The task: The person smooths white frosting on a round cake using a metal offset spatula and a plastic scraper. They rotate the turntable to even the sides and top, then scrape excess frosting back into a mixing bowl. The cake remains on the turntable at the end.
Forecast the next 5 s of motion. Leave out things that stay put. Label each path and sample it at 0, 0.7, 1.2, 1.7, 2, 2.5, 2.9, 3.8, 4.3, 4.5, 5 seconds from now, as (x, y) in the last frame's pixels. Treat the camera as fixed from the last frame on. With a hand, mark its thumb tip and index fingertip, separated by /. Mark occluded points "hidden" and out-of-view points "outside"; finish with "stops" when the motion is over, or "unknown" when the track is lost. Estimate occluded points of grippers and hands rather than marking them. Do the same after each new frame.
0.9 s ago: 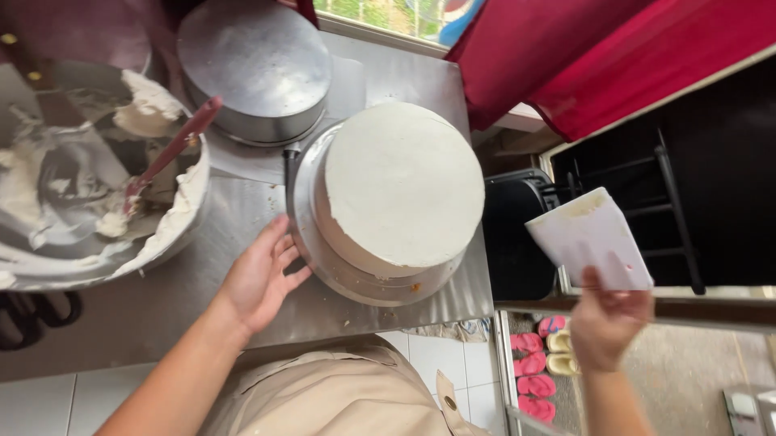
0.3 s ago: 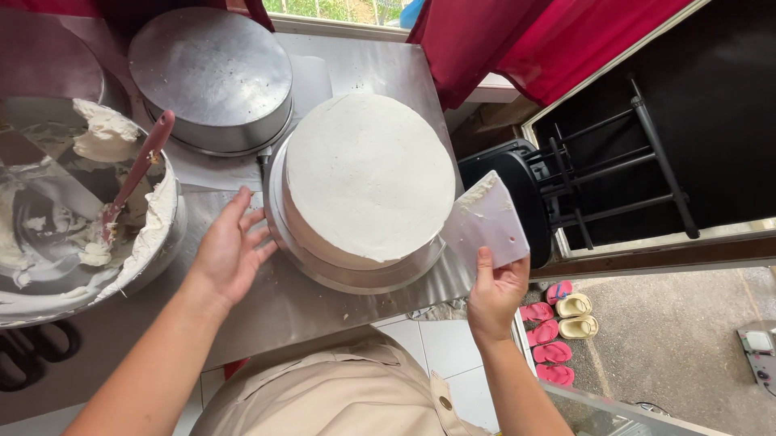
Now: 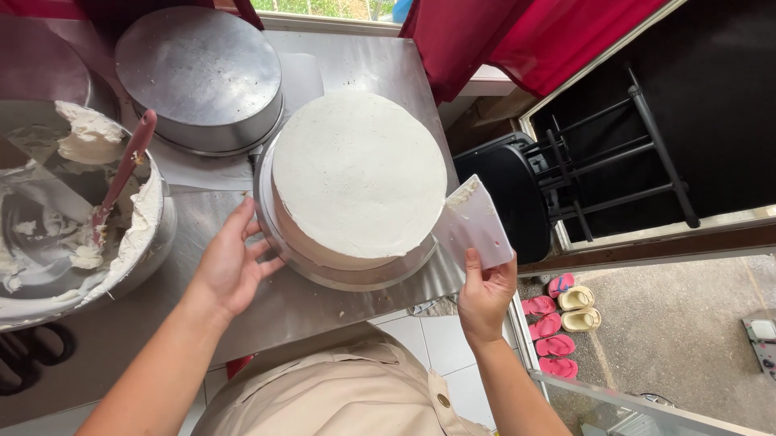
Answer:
white plastic scraper: (473, 224) (473, 229) (473, 229) (475, 230) (472, 231) (451, 255) (269, 308) (279, 318) (436, 106) (490, 110) (446, 114)
round metal cake turntable: (347, 200) (344, 197) (337, 199) (336, 202) (339, 202) (336, 203) (330, 199) (330, 199) (330, 198) (331, 197) (345, 200)
left hand: (246, 199)/(270, 202) (276, 249)/(247, 230) (305, 281)/(297, 256) (329, 307)/(326, 274) (279, 267)/(249, 228) (329, 313)/(330, 279) (196, 320)/(188, 268) (203, 333)/(211, 278) (298, 302)/(286, 246) (303, 310)/(292, 257) (293, 291)/(283, 250)
right hand: (471, 249)/(483, 236) (468, 255)/(479, 246) (469, 254)/(479, 246) (469, 257)/(482, 243) (468, 258)/(480, 245) (453, 287)/(465, 276) (294, 337)/(290, 317) (311, 353)/(297, 342) (476, 128)/(449, 102) (505, 132)/(499, 105) (467, 140)/(452, 115)

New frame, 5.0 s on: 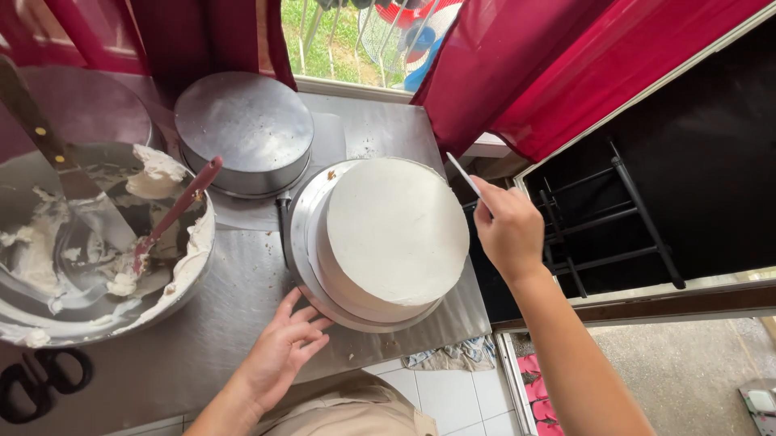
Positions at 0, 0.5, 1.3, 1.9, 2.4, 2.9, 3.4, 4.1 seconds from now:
white plastic scraper: (464, 177) (404, 184) (408, 276) (412, 231) (585, 266) (376, 316) (174, 299) (232, 422)
round white frosted cake: (393, 236) (378, 221) (390, 225) stops
round metal cake turntable: (370, 246) (358, 233) (366, 237) stops
left hand: (314, 329)/(302, 288) (321, 334)/(313, 295) (317, 336)/(310, 292) (333, 349)/(328, 306) (327, 321)/(306, 277) (236, 348)/(234, 291) (129, 377)/(168, 324) outside/(96, 423)
right hand: (482, 199)/(470, 178) (419, 207)/(403, 189) (429, 285)/(406, 275) (425, 254)/(408, 233) (592, 289)/(640, 271) (373, 321)/(365, 298) (182, 343)/(141, 318) (269, 425)/(264, 402)

